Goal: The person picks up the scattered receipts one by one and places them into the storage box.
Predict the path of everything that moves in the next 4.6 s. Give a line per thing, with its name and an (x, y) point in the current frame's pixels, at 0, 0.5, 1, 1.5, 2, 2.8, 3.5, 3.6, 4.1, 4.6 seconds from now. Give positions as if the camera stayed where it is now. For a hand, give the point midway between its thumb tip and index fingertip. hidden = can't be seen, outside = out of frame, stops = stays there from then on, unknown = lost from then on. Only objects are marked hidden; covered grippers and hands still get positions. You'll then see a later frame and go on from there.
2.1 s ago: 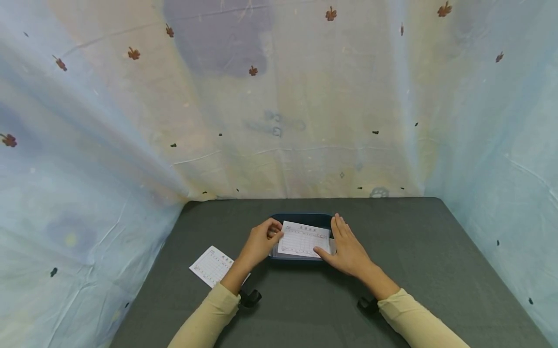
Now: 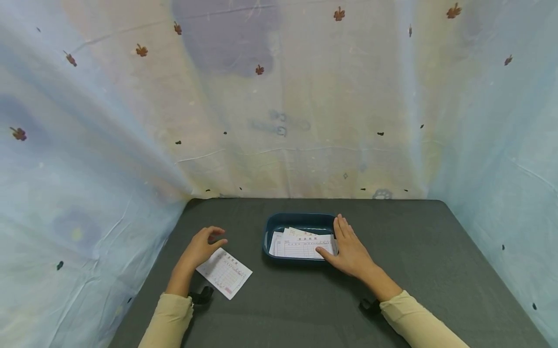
white printed receipt: (224, 273) (224, 273) (224, 271) (225, 271) (226, 270) (227, 254) (226, 229) (225, 226) (234, 216) (251, 216)
left hand: (221, 238) (209, 247) (208, 252) (209, 254) (208, 252) (200, 242) (194, 225) (193, 223) (200, 217) (217, 214)

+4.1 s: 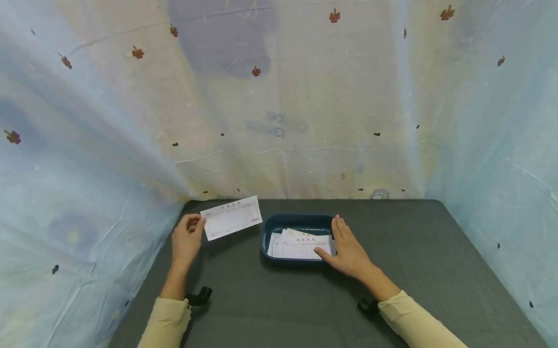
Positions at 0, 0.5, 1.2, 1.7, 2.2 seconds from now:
white printed receipt: (232, 217) (249, 217) (275, 221) (292, 229) (300, 235)
left hand: (197, 219) (215, 216) (242, 217) (262, 221) (274, 226)

